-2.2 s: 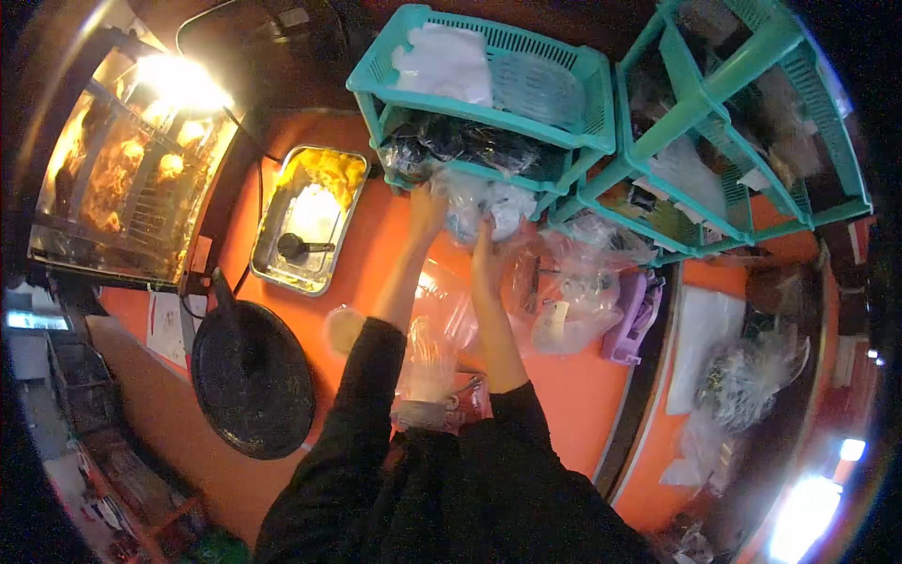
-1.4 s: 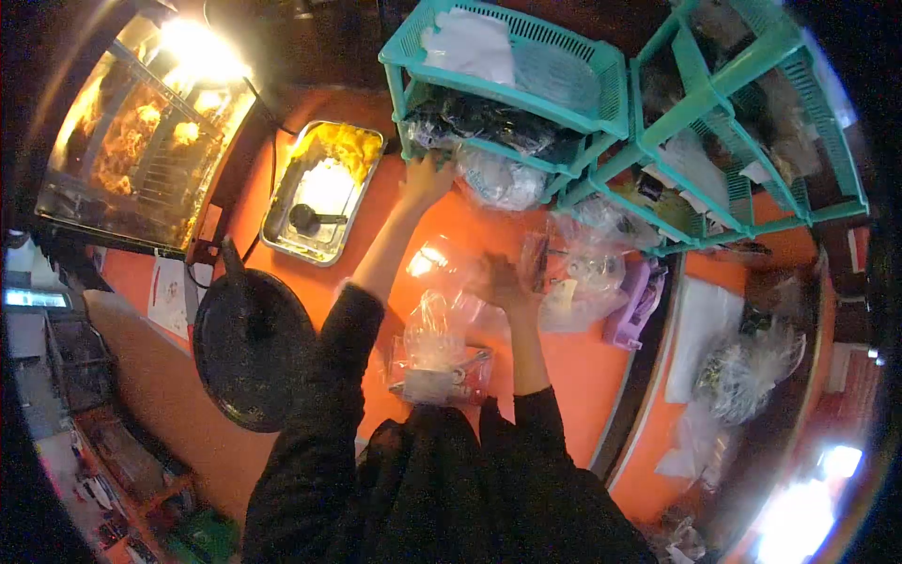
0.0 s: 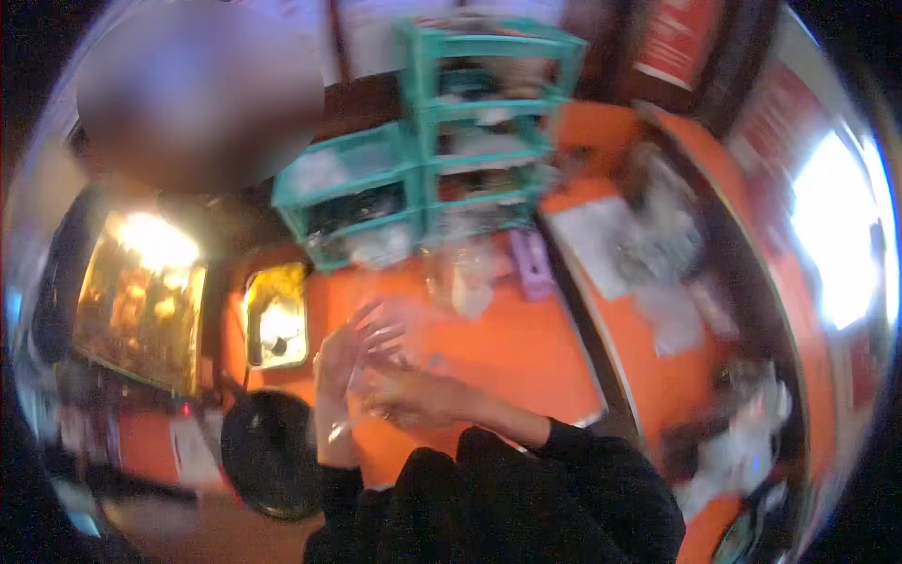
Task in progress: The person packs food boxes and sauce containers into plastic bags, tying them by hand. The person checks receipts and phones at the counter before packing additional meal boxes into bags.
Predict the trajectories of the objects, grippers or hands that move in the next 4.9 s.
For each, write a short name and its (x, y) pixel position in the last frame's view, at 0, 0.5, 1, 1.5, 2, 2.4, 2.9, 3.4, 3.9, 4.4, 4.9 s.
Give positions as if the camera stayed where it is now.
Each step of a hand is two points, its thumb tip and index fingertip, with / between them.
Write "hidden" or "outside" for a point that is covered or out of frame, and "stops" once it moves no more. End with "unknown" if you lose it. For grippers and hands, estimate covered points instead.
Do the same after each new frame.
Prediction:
clear plastic bag: (383, 345) (455, 414) (501, 466) (516, 410) (553, 381) (565, 382) (575, 391) (584, 416) (557, 446) (515, 455) (476, 477)
left hand: (349, 318)/(380, 303) (459, 409)/(467, 407) (499, 442)/(503, 443) (487, 406)/(483, 407) (551, 379)/(542, 376) (570, 391)/(564, 387) (578, 402)/(570, 395) (589, 421)/(583, 424) (543, 449)/(537, 456) (480, 488)/(472, 493) (441, 488)/(431, 483)
right hand: (382, 418)/(370, 411) (460, 454)/(448, 439) (512, 449)/(533, 426) (532, 420)/(526, 414) (559, 382)/(557, 373) (564, 399)/(562, 394) (574, 396)/(573, 391) (584, 400)/(581, 391) (565, 449)/(561, 436) (539, 464)/(543, 458) (510, 461)/(516, 460)

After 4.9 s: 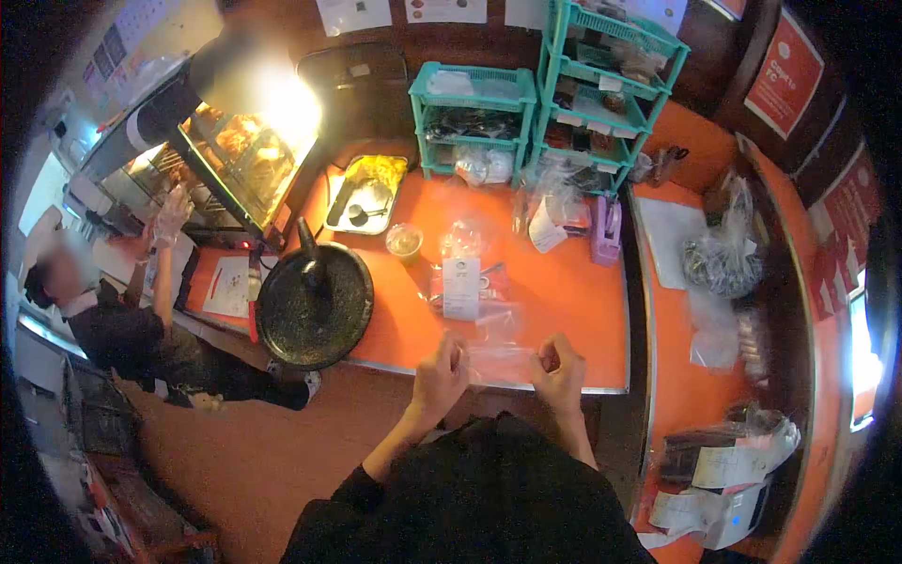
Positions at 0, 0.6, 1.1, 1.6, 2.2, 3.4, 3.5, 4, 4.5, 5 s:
clear plastic bag: (500, 352) (499, 344) (514, 337) (518, 337) (535, 342) (511, 337) (495, 338) (533, 364) (527, 343) (517, 325)
left hand: (464, 353)/(457, 342) (465, 354)/(457, 339) (496, 354)/(495, 337) (510, 356)/(507, 337) (504, 357)/(499, 336) (493, 338)/(487, 327) (474, 338)/(468, 325) (531, 384)/(546, 365) (521, 360)/(530, 340) (502, 336)/(513, 320)
right hand: (536, 354)/(542, 354) (540, 343)/(545, 343) (522, 359)/(530, 352) (529, 358)/(535, 344) (561, 353)/(558, 340) (520, 326)/(530, 321) (522, 334)/(536, 339) (554, 339)/(561, 332) (534, 357)/(522, 340) (529, 338)/(524, 324)

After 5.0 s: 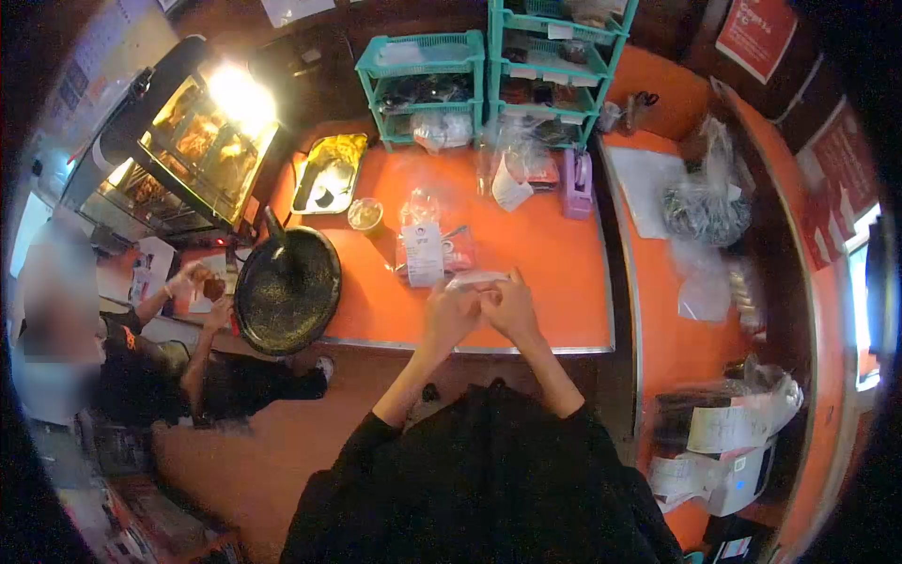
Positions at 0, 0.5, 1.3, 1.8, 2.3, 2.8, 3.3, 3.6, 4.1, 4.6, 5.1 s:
clear plastic bag: (476, 286) (425, 283) (393, 309) (394, 318) (385, 310) (357, 286) (351, 282) (362, 299) (384, 276) (440, 272) (369, 349)
cup of yellow sauce: (366, 216) (366, 216) (361, 231) (380, 307) (388, 308) (364, 299) (358, 292) (364, 304) (390, 291) (437, 295) (379, 357)
left hand: (462, 299)/(472, 282) (407, 293)/(410, 278) (381, 320)/(378, 304) (390, 328)/(383, 315) (353, 319)/(351, 313) (310, 275)/(330, 272) (328, 264)/(341, 254) (327, 316)/(299, 263) (394, 278)/(401, 259) (444, 241)/(461, 248) (399, 323)/(431, 321)
right hand: (491, 299)/(484, 285) (434, 287)/(431, 270) (356, 245)/(349, 214) (385, 317)/(365, 284) (418, 296)/(423, 300) (393, 255)/(383, 257) (357, 288)/(361, 248) (350, 293)/(348, 291) (362, 229)/(368, 246) (507, 163)/(487, 177) (419, 310)/(387, 284)

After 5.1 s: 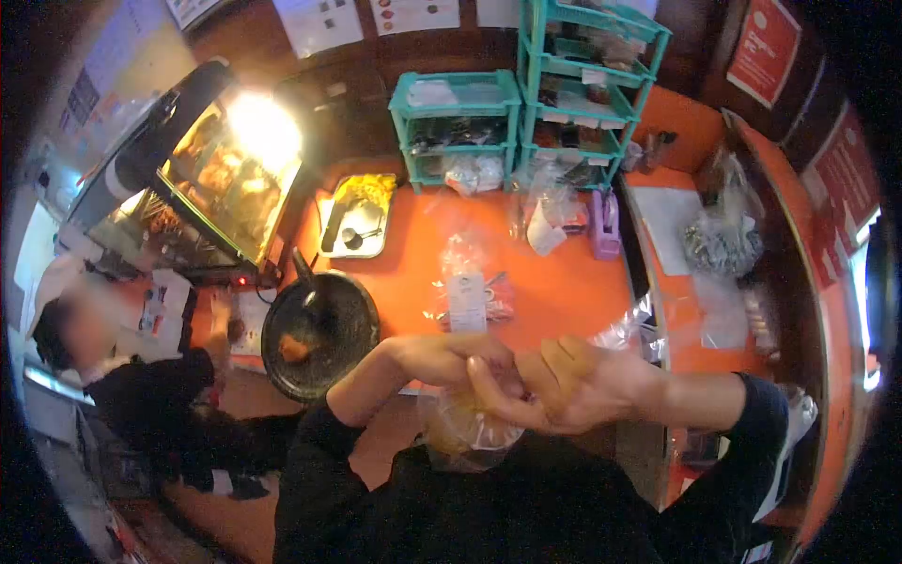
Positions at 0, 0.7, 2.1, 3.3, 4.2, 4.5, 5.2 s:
clear plastic bag: (469, 420) (489, 358) (562, 351) (564, 313) (578, 389) (565, 382) (547, 341)
cup of yellow sauce: (469, 423) (483, 364) (566, 353) hidden (583, 394) hidden hidden
left hand: (495, 393)/(519, 386) (526, 344)/(510, 277) (542, 384)/(537, 356) (561, 338)/(566, 309) (574, 351)/(572, 355) (572, 326)/(565, 333) (550, 343)/(550, 331)
right hand: (522, 382)/(496, 361) (523, 316)/(525, 302) (572, 329)/(575, 341) (576, 313)/(587, 322) (576, 381)/(565, 403) (564, 382)/(542, 381) (549, 339)/(549, 325)

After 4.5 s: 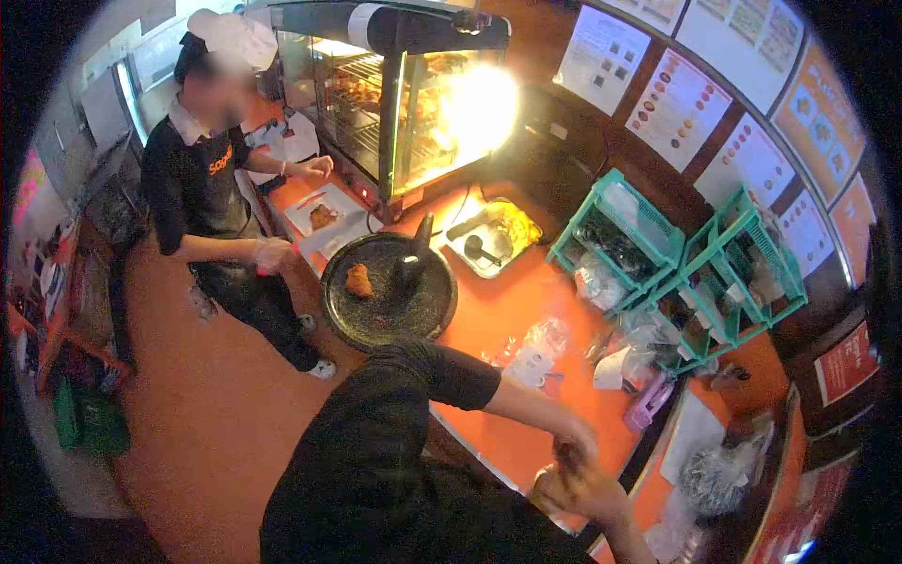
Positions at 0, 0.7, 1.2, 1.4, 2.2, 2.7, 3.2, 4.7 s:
clear plastic bag: (555, 488) (556, 449) (557, 459) (556, 457) (556, 466) (565, 477) (563, 477) (591, 516)
left hand: (588, 454)/(580, 455) (558, 452)/(564, 445) (555, 477)/(565, 457) (557, 474)/(563, 458) (555, 462)/(553, 458) (567, 478)/(574, 467) (562, 470)/(566, 466) (613, 512)/(614, 515)
right hand: (561, 488)/(550, 475) (558, 449)/(567, 439) (561, 458)/(559, 458) (550, 463)/(554, 455) (569, 468)/(572, 472) (566, 477)/(571, 476) (574, 483)/(570, 484) (594, 493)/(597, 494)

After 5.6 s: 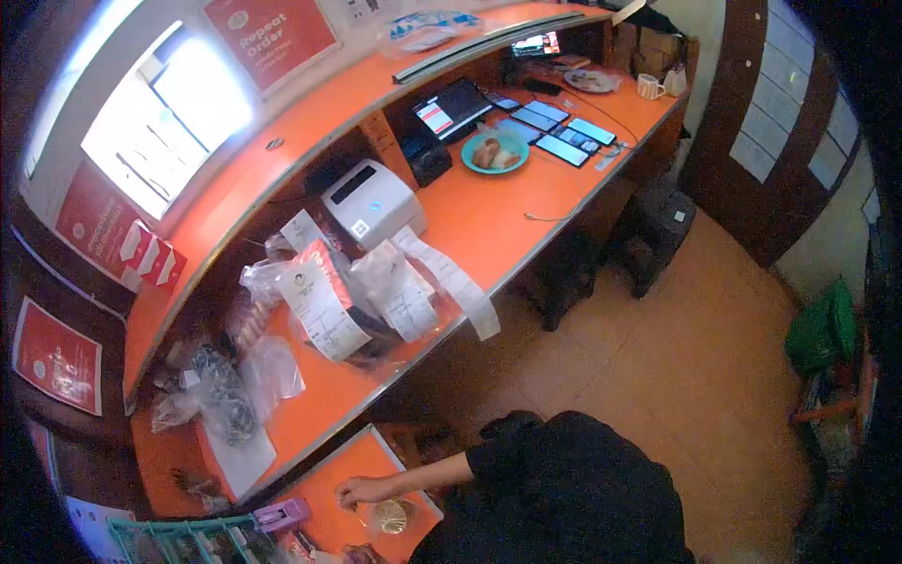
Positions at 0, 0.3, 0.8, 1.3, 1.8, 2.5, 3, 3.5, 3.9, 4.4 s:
clear plastic bag: (388, 516) (381, 535) (381, 535) hidden hidden hidden hidden hidden hidden hidden
left hand: outside/(336, 539) outside (379, 559)/(371, 555) outside outside outside outside outside outside outside
right hand: (339, 506)/(346, 508) (325, 515)/(335, 520) (353, 563)/(347, 557) outside outside outside outside (208, 512)/(202, 510) (193, 523)/(192, 522) outside

